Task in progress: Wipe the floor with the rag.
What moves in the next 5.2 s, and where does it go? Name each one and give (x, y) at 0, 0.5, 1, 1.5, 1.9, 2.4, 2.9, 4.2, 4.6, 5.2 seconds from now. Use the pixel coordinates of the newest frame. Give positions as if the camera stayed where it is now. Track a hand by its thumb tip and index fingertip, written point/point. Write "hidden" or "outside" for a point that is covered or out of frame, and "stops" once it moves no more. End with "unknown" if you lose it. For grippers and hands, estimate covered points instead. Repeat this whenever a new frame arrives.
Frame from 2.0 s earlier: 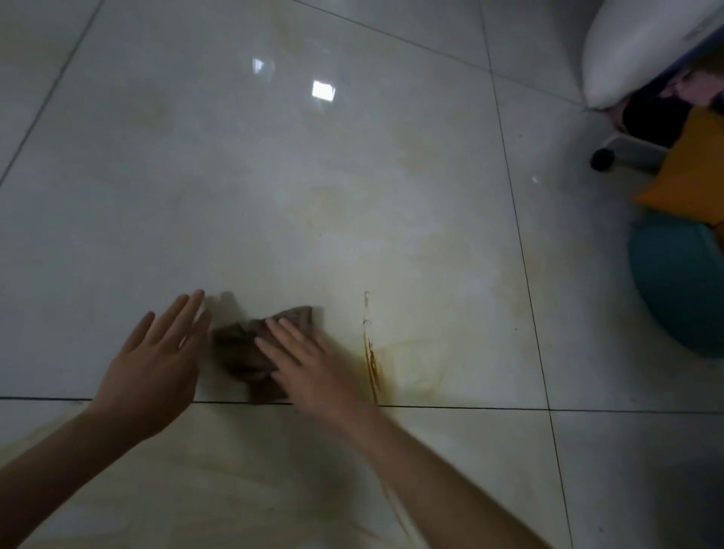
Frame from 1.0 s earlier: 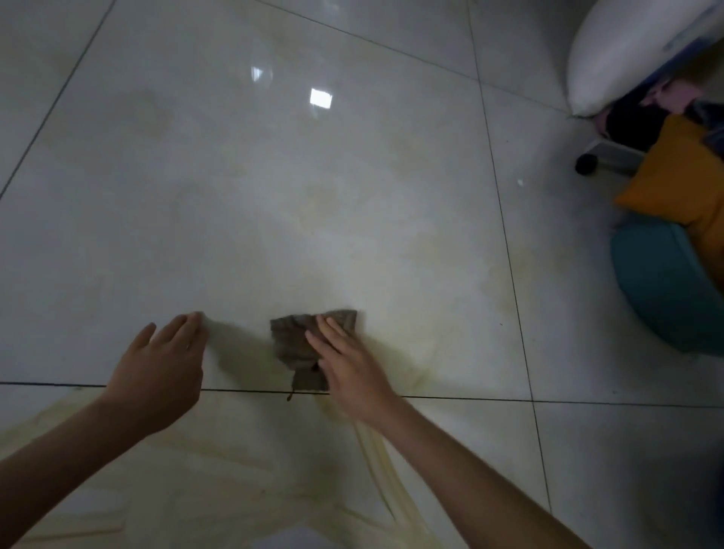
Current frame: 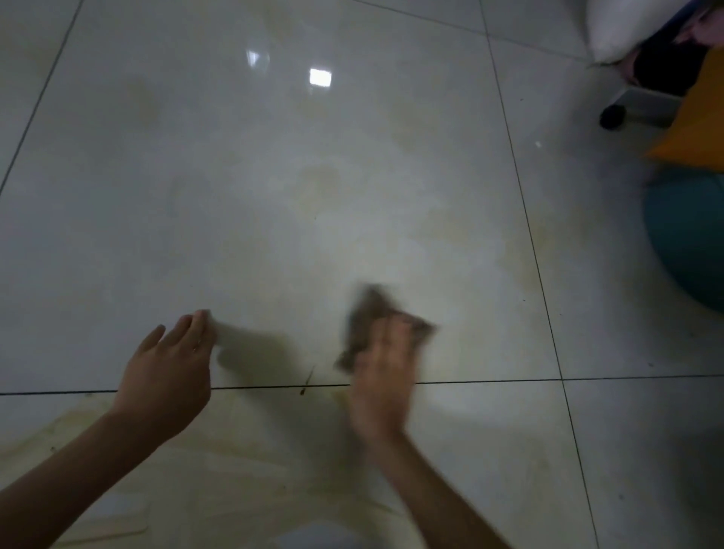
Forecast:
brown rag: (382, 329) (452, 348) (353, 339) (309, 355) (383, 292) (435, 219) (253, 218) (352, 261) (287, 338) (477, 315)
left hand: (177, 392)/(192, 340) (173, 377)/(198, 336) (147, 408)/(178, 353) (153, 416)/(184, 374) (171, 381)/(178, 374) (195, 319)/(185, 301) (112, 317)/(107, 291) (180, 343)/(179, 299) (214, 360)/(217, 321) (306, 342)/(319, 292)
right hand: (369, 363)/(375, 342) (452, 370)/(452, 340) (369, 351)/(362, 337) (325, 363)/(318, 339) (347, 302)/(374, 279) (412, 230)/(430, 205) (266, 222)/(257, 219) (363, 264)/(340, 261) (307, 348)/(295, 333) (456, 343)/(469, 314)

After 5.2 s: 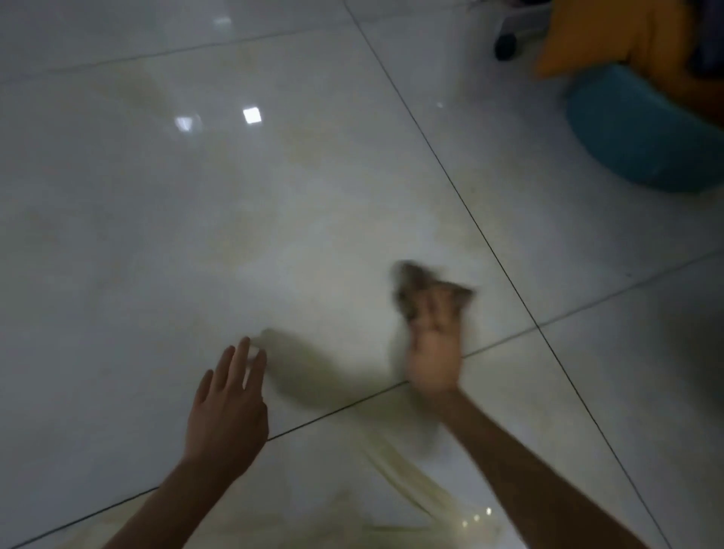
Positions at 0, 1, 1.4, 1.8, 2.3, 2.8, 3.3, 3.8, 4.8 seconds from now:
brown rag: (430, 299) (471, 268) (430, 191) (381, 358) (320, 411) (504, 331) (198, 429) outside outside
left hand: (261, 396)/(258, 342) (331, 306)/(333, 283) (333, 313)/(334, 277) (288, 413)/(288, 368) (244, 527)/(243, 481) (228, 522)/(238, 472) outside outside outside
right hand: (420, 334)/(423, 301) (470, 291)/(470, 270) (420, 202)/(429, 180) (403, 380)/(387, 353) (328, 442)/(325, 411) (484, 360)/(502, 334) (243, 423)/(201, 415) outside outside

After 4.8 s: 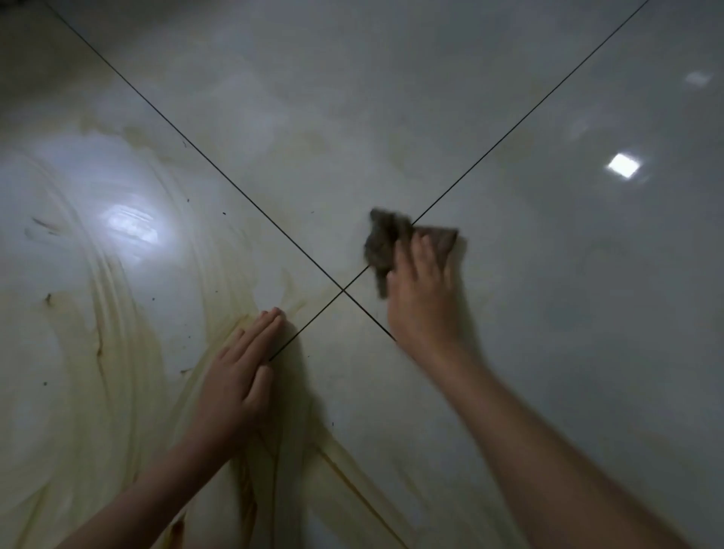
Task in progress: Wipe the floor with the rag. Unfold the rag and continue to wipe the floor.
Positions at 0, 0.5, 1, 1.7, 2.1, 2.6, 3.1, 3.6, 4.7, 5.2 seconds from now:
brown rag: (408, 249) (443, 381) hidden hidden outside hidden outside outside hidden hidden
left hand: (270, 362)/(283, 310) (339, 342)/(352, 289) outside unknown
right hand: (394, 268)/(404, 230) (466, 397)/(439, 368) unknown

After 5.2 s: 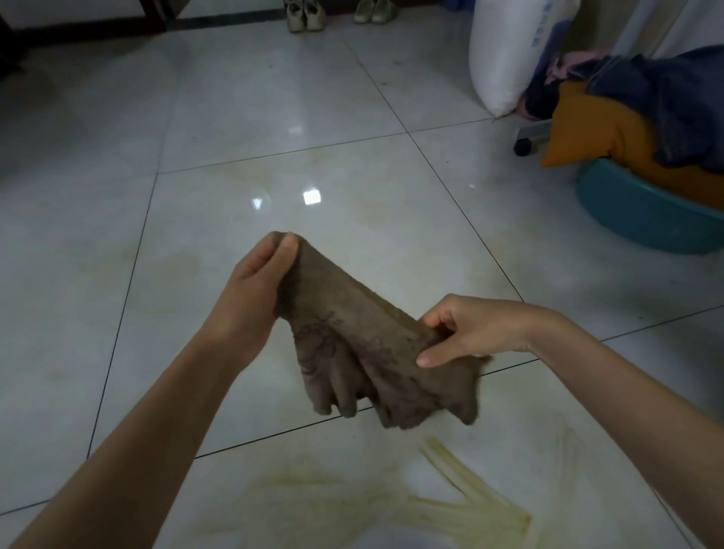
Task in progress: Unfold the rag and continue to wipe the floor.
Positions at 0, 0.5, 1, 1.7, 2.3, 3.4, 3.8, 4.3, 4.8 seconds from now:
brown rag: (371, 345) (364, 277) (376, 338) (383, 366) (380, 355) (421, 341) (420, 349) (425, 348) (400, 314)
left hand: (296, 236)/(308, 259) (255, 209)/(271, 221) (288, 361)/(296, 372) (295, 354)/(301, 357) (341, 375)/(337, 361) (412, 349)/(415, 349) (378, 364)/(395, 360) (308, 406)/(313, 374) (235, 434)/(223, 406)
right hand: (420, 366)/(415, 363) (457, 231)/(451, 233) (477, 362)/(464, 364) (464, 351)/(462, 352) (410, 386)/(412, 368) (434, 346)/(422, 343) (435, 355)/(444, 342) (392, 362)/(396, 325) (371, 319)/(376, 297)

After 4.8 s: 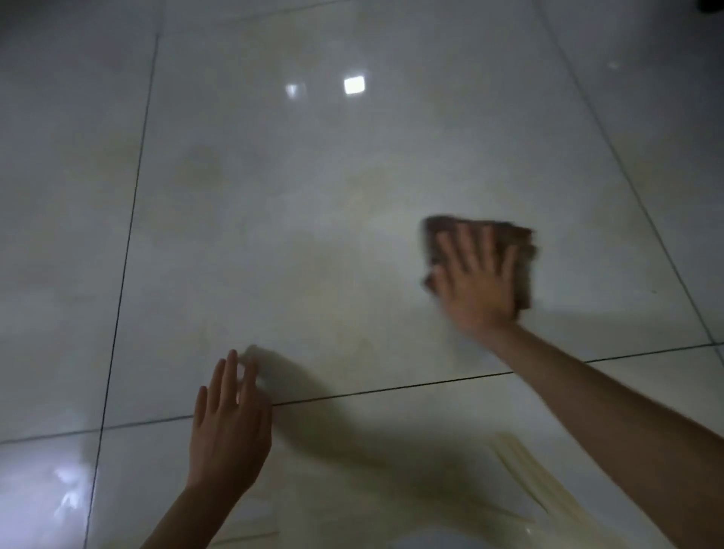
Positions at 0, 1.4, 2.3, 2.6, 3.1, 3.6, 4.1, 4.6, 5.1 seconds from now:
brown rag: (480, 263) (476, 303) (552, 120) (608, 219) (559, 251) (522, 251) (247, 466) (209, 470) (152, 437)
left hand: (263, 396)/(249, 358) (423, 305)/(379, 289) (430, 281)/(375, 261) (430, 278)/(374, 258) (421, 284)/(375, 246) (234, 469)/(200, 419) outside/(106, 493) outside outside
right hand: (439, 266)/(447, 235) (455, 333)/(443, 294) (529, 133)/(521, 111) (578, 233)/(575, 205) (505, 258)/(524, 227) (494, 259)/(500, 229) (235, 520)/(213, 485) (172, 504)/(178, 448) (122, 468)/(117, 424)

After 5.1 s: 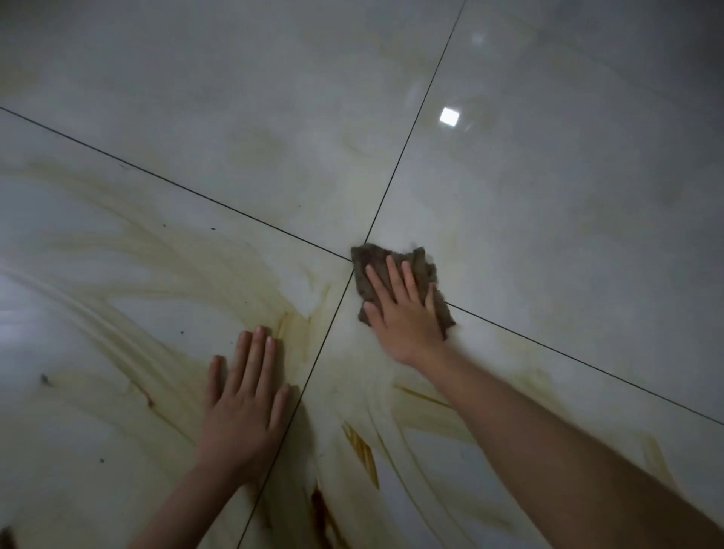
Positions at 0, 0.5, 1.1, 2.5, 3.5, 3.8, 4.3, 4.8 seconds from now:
brown rag: (402, 291) (424, 291) (448, 334) (506, 387) outside (597, 421) outside outside
left hand: (285, 384)/(267, 339) (288, 386)/(262, 334) (315, 391)/(270, 334) (413, 390)/(412, 348) (490, 399)/(490, 347) (568, 407)/(571, 361) (610, 431)/(585, 378) (634, 447)/(590, 379)
right hand: (365, 300)/(367, 265) (398, 304)/(396, 267) (418, 349)/(415, 312) (492, 411)/(477, 377) (711, 432)/(710, 408) (587, 443)/(570, 406) outside outside

